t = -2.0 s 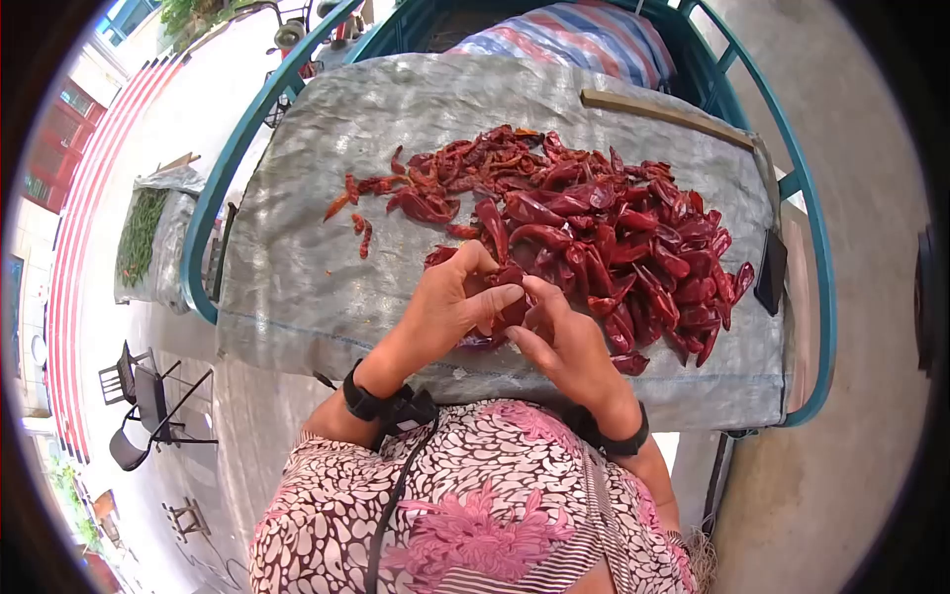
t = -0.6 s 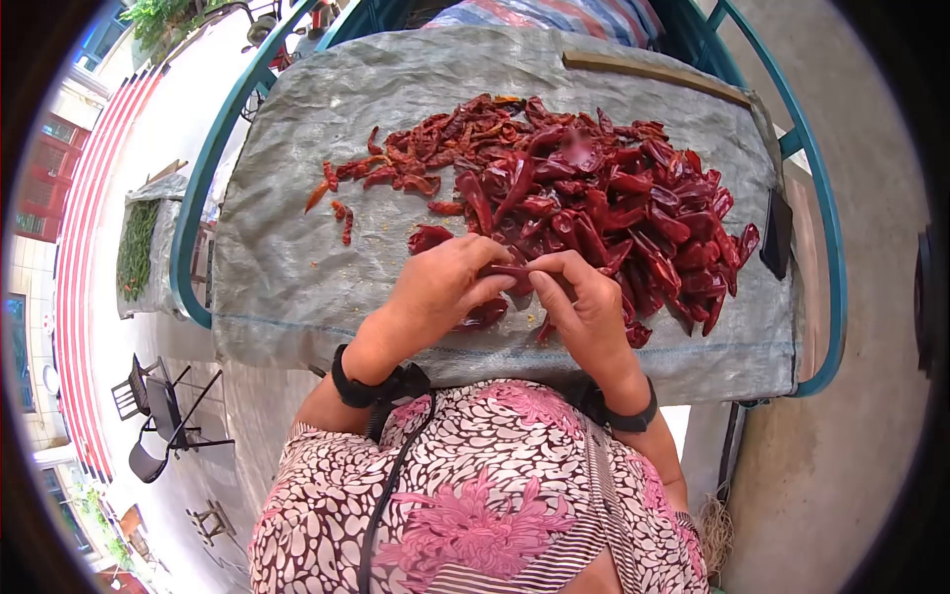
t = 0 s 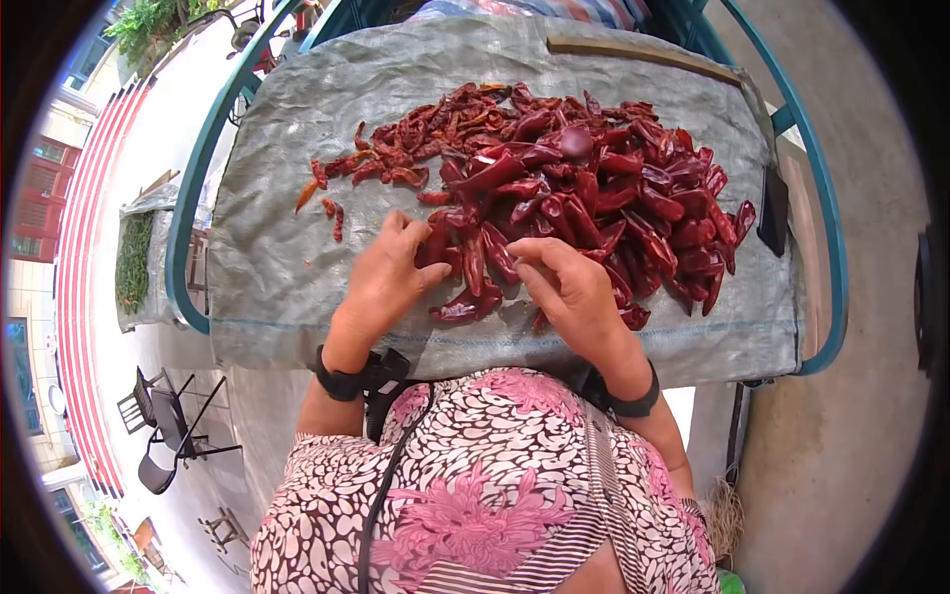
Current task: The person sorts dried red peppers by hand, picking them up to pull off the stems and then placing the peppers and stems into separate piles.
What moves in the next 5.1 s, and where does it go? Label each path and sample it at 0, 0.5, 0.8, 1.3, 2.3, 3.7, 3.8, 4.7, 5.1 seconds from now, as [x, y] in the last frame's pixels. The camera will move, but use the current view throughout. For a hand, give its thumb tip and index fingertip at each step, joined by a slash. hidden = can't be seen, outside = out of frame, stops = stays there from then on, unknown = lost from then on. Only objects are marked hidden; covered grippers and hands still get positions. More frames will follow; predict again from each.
broad dried red pepper: hidden [488, 293] [493, 279] [479, 280] [463, 207] [463, 207] [463, 207] hidden hidden
curved dried red pepper: [466, 307] [466, 307] [466, 307] [466, 307] [466, 307] [466, 307] [466, 307] [540, 313] [540, 294]
left hand: [439, 270]/[426, 234] [491, 315]/[495, 282] [439, 288]/[437, 258] [471, 293]/[473, 263] [467, 267]/[474, 249] [435, 249]/[425, 212] [452, 279]/[443, 243] [531, 315]/[528, 287] [527, 303]/[524, 269]
right hand: [523, 272]/[517, 248] [507, 281]/[509, 260] [527, 269]/[529, 257] [499, 294]/[501, 252] [506, 283]/[508, 250] [515, 285]/[509, 255] [514, 279]/[505, 250] [554, 308]/[558, 290] [597, 305]/[596, 298]

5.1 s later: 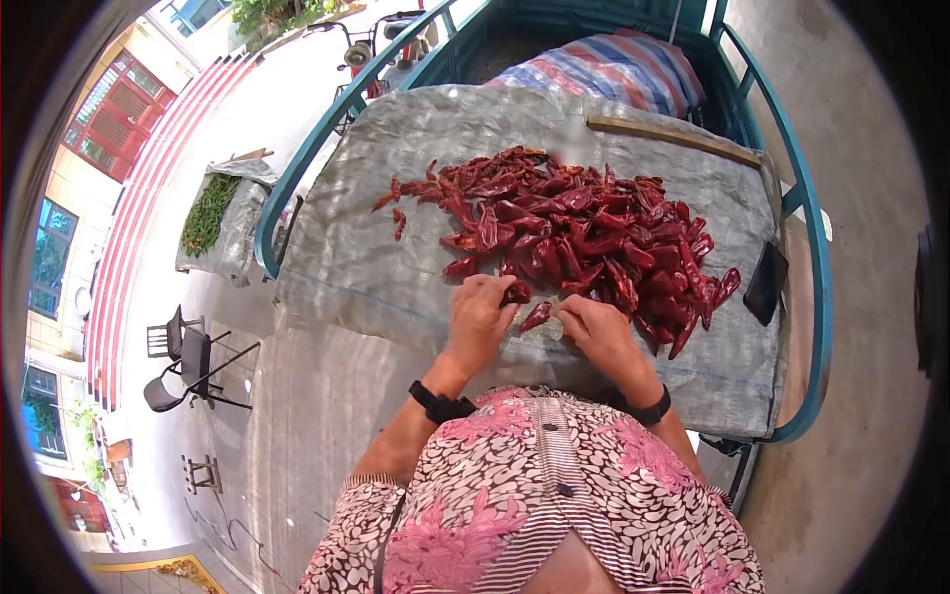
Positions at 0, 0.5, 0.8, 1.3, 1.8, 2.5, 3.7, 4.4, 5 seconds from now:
left hand: [512, 307]/[512, 277] [477, 253]/[483, 224] [542, 298]/[545, 274] [450, 267]/[443, 252] [473, 285]/[474, 272] [443, 225]/[454, 207] [452, 244]/[461, 216] [507, 226]/[497, 217] [481, 253]/[479, 237]
right hand: [560, 315]/[563, 313] [552, 325]/[551, 319] [557, 302]/[561, 286] [553, 322]/[549, 301] [524, 307]/[526, 288] [512, 314]/[512, 300] [491, 253]/[495, 223] [492, 281]/[492, 264] [497, 237]/[507, 225]

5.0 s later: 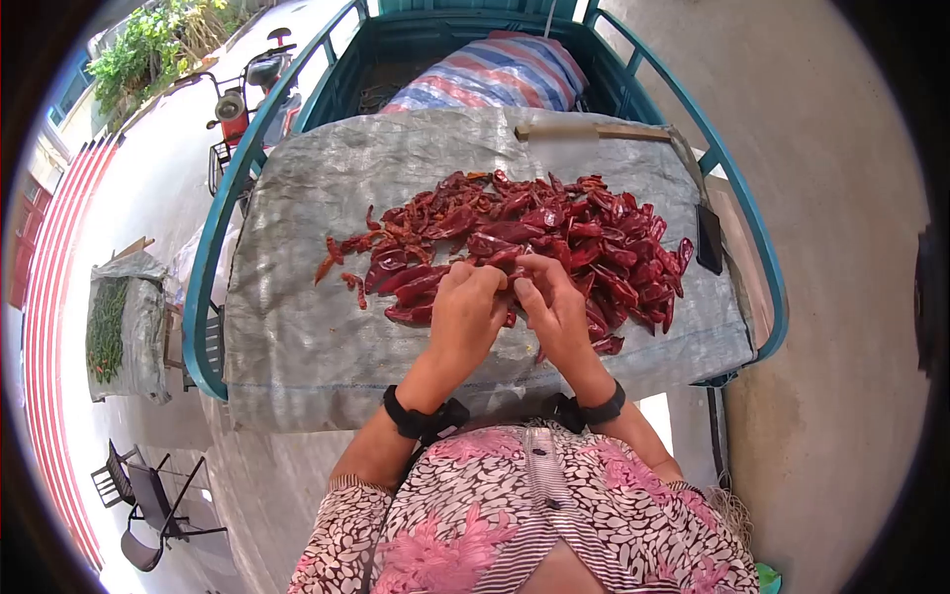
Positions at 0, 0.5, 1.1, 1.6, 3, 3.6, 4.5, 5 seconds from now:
left hand: [496, 299]/[496, 283] [453, 313]/[437, 284] [456, 311]/[441, 285] [453, 310]/[440, 287] [459, 312]/[434, 291] [594, 283]/[576, 250] [474, 307]/[463, 279] [530, 337]/[549, 291]
right hand: [522, 279]/[522, 262] [674, 290]/[684, 278] [695, 236]/[725, 232] [694, 236]/[728, 226] [640, 270]/[639, 248] [620, 265]/[615, 244] [600, 286]/[598, 282] [561, 320]/[556, 318]

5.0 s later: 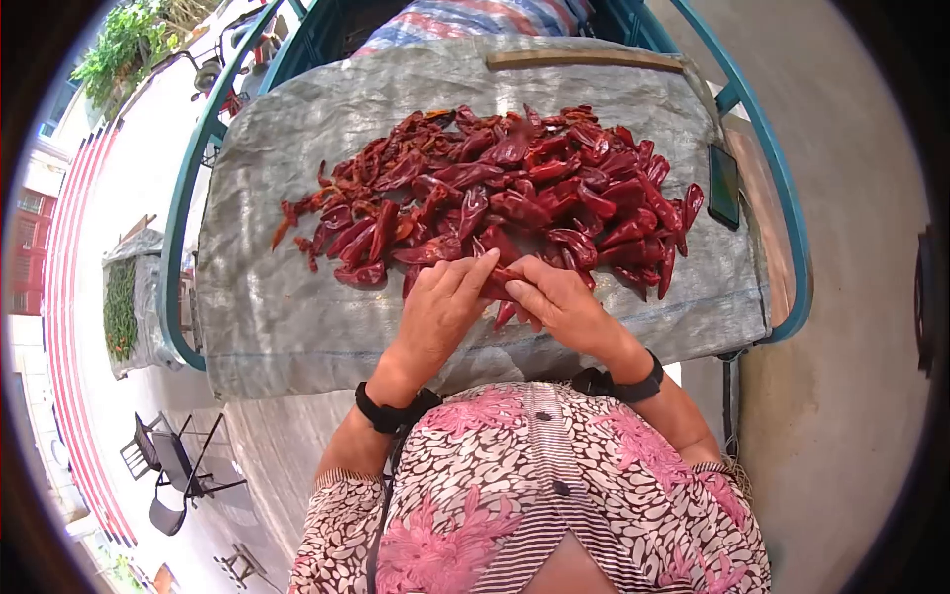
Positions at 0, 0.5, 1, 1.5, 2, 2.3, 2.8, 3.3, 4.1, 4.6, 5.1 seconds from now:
glossy dried red pepper: [497, 281] [349, 268] [322, 268] [322, 268] [322, 268] [322, 268] [322, 268] hidden hidden hidden hidden
pointed dried red pepper: hidden hidden [458, 286] [384, 285] [424, 298] [372, 315] stops
long dried red pepper: hidden hidden hidden hidden hidden hidden hidden hidden [442, 263] [450, 273] [327, 229]
left hand: [480, 303]/[494, 252] [371, 283]/[353, 242] [461, 288]/[461, 273] [402, 270]/[401, 237] [433, 288]/[437, 274] [398, 267]/[400, 243] [436, 285]/[443, 258] [396, 271]/[380, 232] [366, 260]/[361, 239] [429, 286]/[432, 259] [336, 253]/[317, 229]
right hand: [509, 287]/[508, 282] [509, 262]/[519, 239] [489, 301]/[486, 287] [513, 256]/[517, 236] [496, 279]/[500, 260] [480, 259]/[484, 232] [470, 295]/[462, 279] [490, 263]/[501, 250] [457, 278]/[455, 251] [472, 285]/[469, 271] [479, 240]/[485, 206]

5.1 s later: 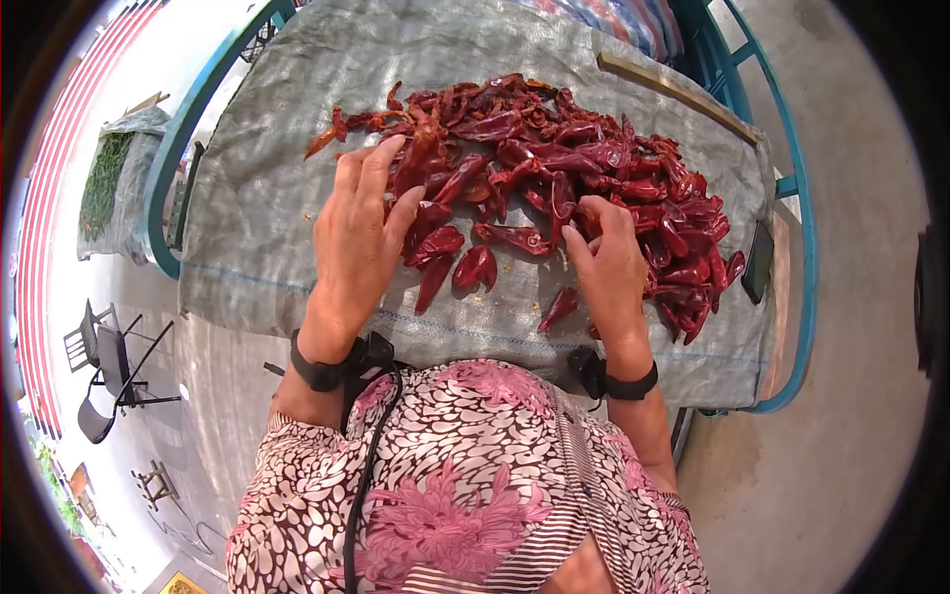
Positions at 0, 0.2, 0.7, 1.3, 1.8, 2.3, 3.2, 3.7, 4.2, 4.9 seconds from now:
flat dried red pepper: hidden [553, 210] [560, 222] [456, 171] hidden hidden hidden hidden hidden hidden
slender dried red pepper: hidden hidden hidden [544, 200] [544, 276] [482, 167] hidden hidden hidden hidden
slender dried red pepper: hidden hidden hidden hidden hidden hidden hidden [569, 158] [553, 211] [534, 271]
left hand: [415, 188]/[403, 150] [440, 199]/[437, 163] [511, 242]/[545, 202] [454, 198]/[439, 140] [503, 278]/[530, 239] [508, 232]/[508, 171] [509, 202]/[478, 153] [524, 192]/[498, 176] [538, 211]/[516, 177] [520, 270]/[525, 242]
right hand: [567, 233]/[586, 202] [549, 234]/[565, 197] [572, 257]/[577, 236] [566, 238]/[570, 210] [578, 295]/[570, 276] [580, 251]/[582, 236] [551, 192]/[560, 181] [596, 192]/[611, 164] [581, 216]/[581, 213] [520, 145]/[517, 115]

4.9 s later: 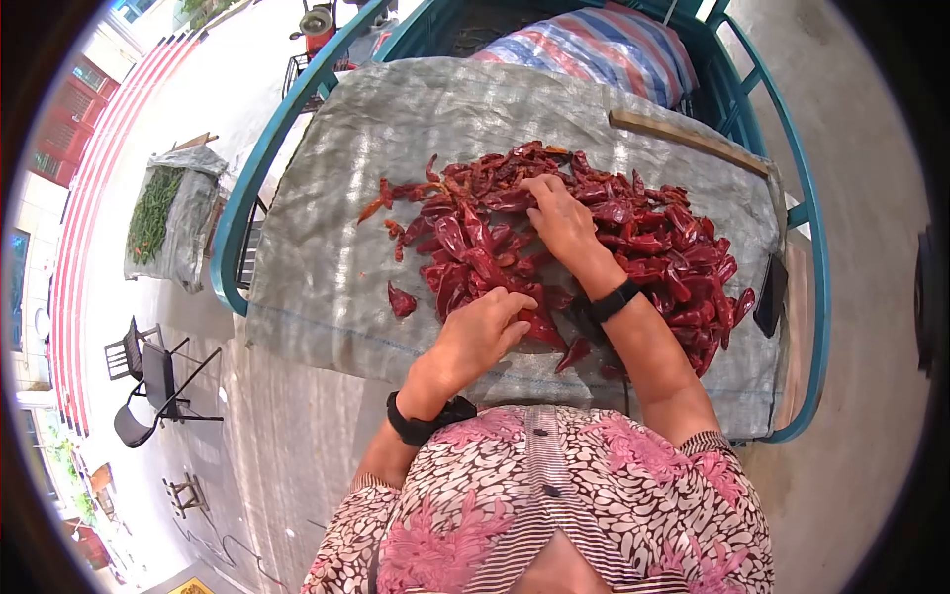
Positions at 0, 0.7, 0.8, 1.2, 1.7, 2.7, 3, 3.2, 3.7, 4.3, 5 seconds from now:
narrow dried red pepper: hidden [584, 231] [582, 228] [562, 257] [511, 244] [517, 237] [517, 237] hidden hidden hidden hidden
large dried red pepper: hidden hidden hidden hidden hidden hidden [612, 224] [573, 239] [554, 279] [535, 274] [560, 332]
left hand: [523, 326]/[528, 300] [528, 294]/[519, 257] [523, 269]/[504, 230] [542, 294]/[547, 248] [515, 269]/[503, 219] [548, 294]/[548, 264] [532, 293]/[526, 260] [547, 295]/[539, 247] [526, 308]/[505, 315] [543, 319]/[531, 281] [552, 350]/[541, 328]
right hand: [530, 210]/[525, 182] [596, 262]/[598, 241] [595, 248]/[597, 225] [586, 267]/[589, 250] [593, 243]/[595, 227] [613, 230]/[624, 199] [623, 213]/[626, 202] [602, 260]/[605, 255] [563, 287]/[578, 286] [556, 284]/[566, 280] [572, 319]/[574, 301]

